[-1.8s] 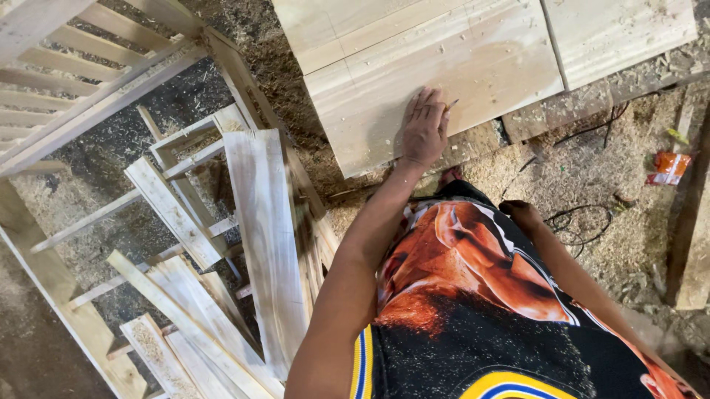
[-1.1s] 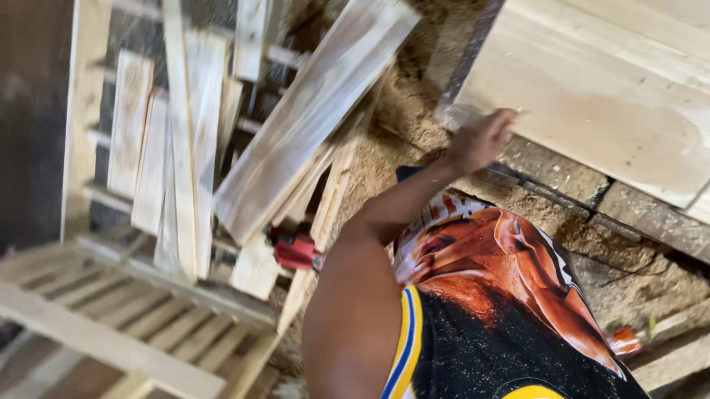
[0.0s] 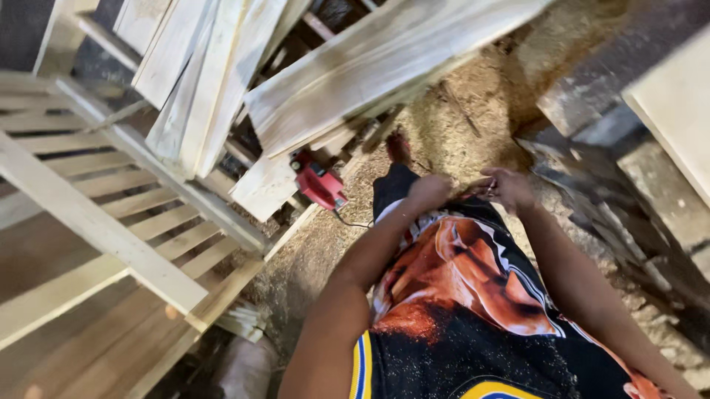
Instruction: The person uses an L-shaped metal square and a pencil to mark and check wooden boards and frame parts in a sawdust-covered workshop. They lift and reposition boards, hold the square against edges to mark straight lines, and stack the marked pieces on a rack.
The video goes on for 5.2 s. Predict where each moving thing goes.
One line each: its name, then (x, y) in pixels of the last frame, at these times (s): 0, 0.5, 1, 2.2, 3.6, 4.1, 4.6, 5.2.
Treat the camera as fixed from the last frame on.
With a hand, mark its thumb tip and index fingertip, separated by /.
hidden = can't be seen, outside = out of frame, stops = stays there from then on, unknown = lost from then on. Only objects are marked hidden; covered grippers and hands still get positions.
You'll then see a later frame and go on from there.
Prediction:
long wide pale plank: (388, 61) (388, 61) (388, 61) (423, 42) outside outside outside outside
long wide plank with brown grain: hidden hidden hidden hidden (441, 13) (441, 13) (441, 13) (426, 28)
left hand: (452, 188)/(451, 187) (356, 172)/(353, 174) (319, 175)/(310, 173) (250, 118)/(253, 147) (277, 8)/(281, 38) (297, 7)/(299, 44) (309, 52)/(292, 64) (284, 69)/(270, 73)
right hand: (488, 163)/(473, 163) (468, 132)/(454, 136) (481, 116)/(480, 132) (459, 43)/(465, 48) unknown

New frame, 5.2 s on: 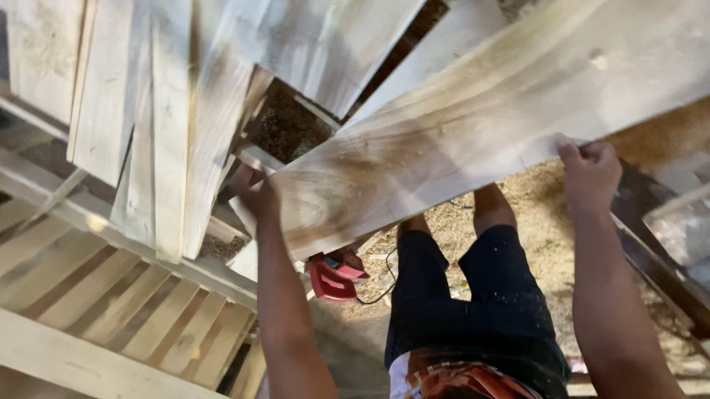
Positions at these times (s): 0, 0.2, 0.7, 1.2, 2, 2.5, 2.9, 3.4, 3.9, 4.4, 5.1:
long wide pale plank: (333, 39) (333, 39) (350, 37) outside outside outside outside outside outside outside (354, 35)
long wide plank with brown grain: (477, 127) (464, 132) (461, 138) (453, 146) (495, 129) (491, 133) (501, 124) (498, 130) (491, 136) (498, 129) (491, 127)
short narrow pale board: hidden hidden hidden (205, 27) hidden hidden outside outside stops
left hand: (263, 159)/(244, 159) (281, 62)/(260, 79) (291, 60)/(300, 77) (202, 25)/(219, 27) outside outside outside outside (276, 78)/(279, 89) (326, 72)/(308, 68) (255, 215)/(247, 233)
right hand: (563, 141)/(581, 151) (563, 137)/(580, 146) (568, 138)/(584, 141) (571, 149)/(578, 150) (572, 157)/(582, 159) (564, 158)/(579, 160) (559, 154)/(575, 152) (556, 162)/(573, 166) (556, 159)/(573, 149) (561, 157)/(582, 149) (561, 157)/(577, 164)

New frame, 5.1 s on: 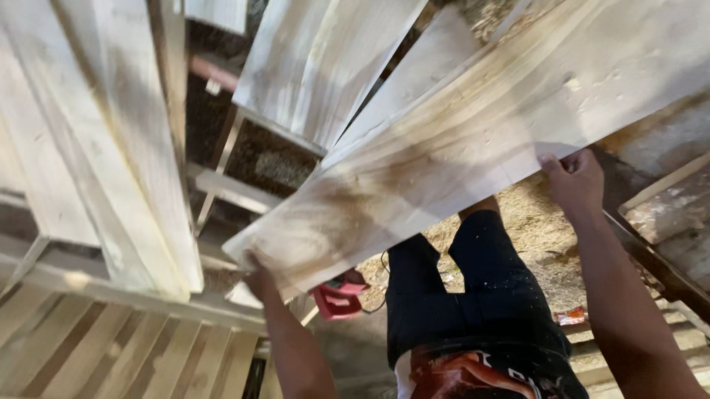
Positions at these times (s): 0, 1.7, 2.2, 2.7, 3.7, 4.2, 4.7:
long wide plank with brown grain: (477, 139) outside (331, 37) (315, 80) hidden hidden hidden
medium wide wooden board: hidden (515, 145) (515, 145) (489, 153) (339, 50) (349, 42) (316, 90)
left hand: (254, 247)/(248, 263) (249, 114)/(269, 145) (293, 118)/(282, 142) (292, 227)/(296, 241) (253, 118)/(265, 141) (262, 114)/(268, 127) (288, 200)/(274, 211)
right hand: (543, 157)/(558, 161) outside (608, 113)/(661, 94) (489, 174)/(491, 173) unknown

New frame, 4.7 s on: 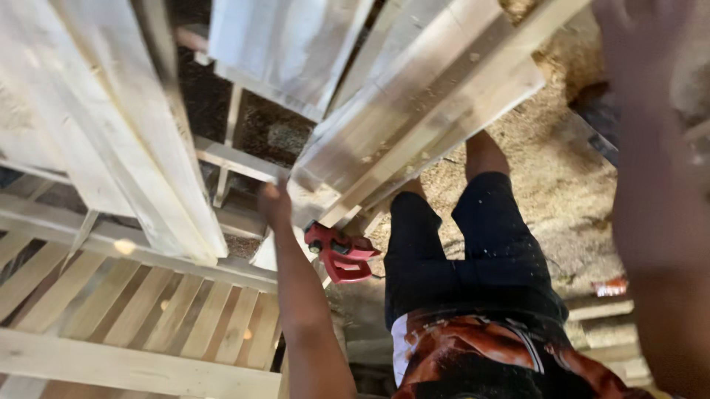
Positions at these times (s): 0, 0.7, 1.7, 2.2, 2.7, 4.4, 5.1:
bunch of narrow boards and strips: (422, 105) (429, 114) (431, 108) (340, 53) outside stops
small wide wooden offcut: hidden hidden hidden (388, 127) (388, 127) (262, 34) (264, 15)
left hand: (285, 166)/(275, 179) (354, 199)/(306, 176) (331, 155)/(326, 176) (262, 81)/(267, 103) (273, 93)/(235, 108) (272, 59)/(228, 80) (264, 6)/outside
right hand: (602, 24)/(615, 9) (569, 41)/(584, 25) (522, 59)/(531, 55) unknown

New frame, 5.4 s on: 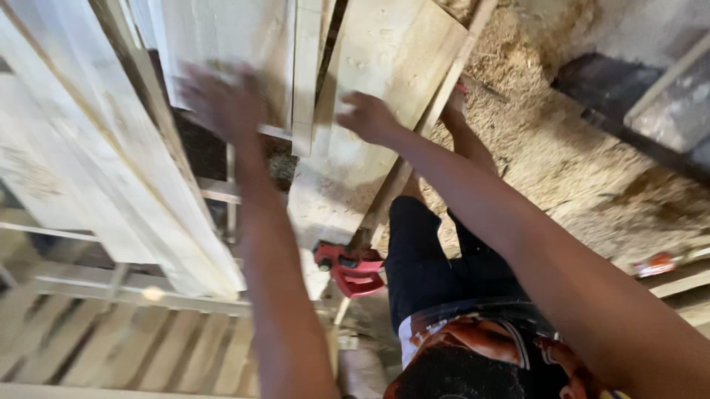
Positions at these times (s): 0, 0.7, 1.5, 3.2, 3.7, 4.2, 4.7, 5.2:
left hand: (236, 49)/(169, 48) (456, 275)/(442, 246) (653, 352)/(642, 330) outside outside outside outside outside
right hand: (324, 114)/(333, 89) (543, 279)/(537, 270) (672, 328)/(658, 306) outside outside outside outside outside

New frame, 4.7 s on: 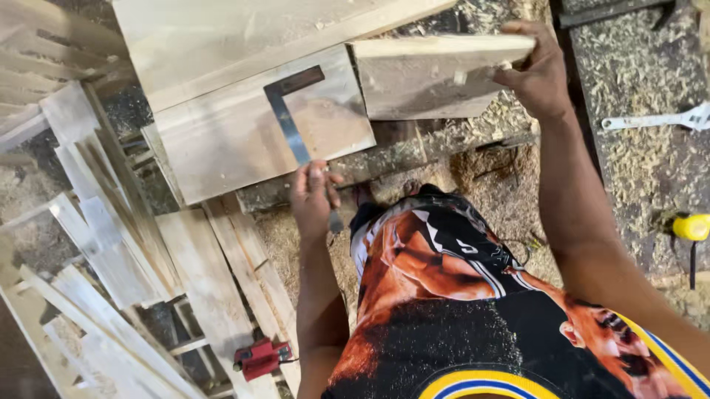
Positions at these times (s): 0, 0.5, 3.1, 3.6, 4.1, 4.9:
L-shaped metal square: (288, 127) (378, 126) hidden (424, 151) (429, 148) (433, 148)
short rectangular wooden board: (438, 75) (427, 94) hidden (455, 92) (435, 100) (427, 99)
left hand: (316, 167)/(324, 163) (378, 180)/(390, 176) (404, 167)/(404, 156) (414, 91)/(405, 76) (408, 87)/(399, 84) (407, 89)/(398, 86)
right hand: (490, 68)/(503, 38) (475, 97)/(489, 49) unknown

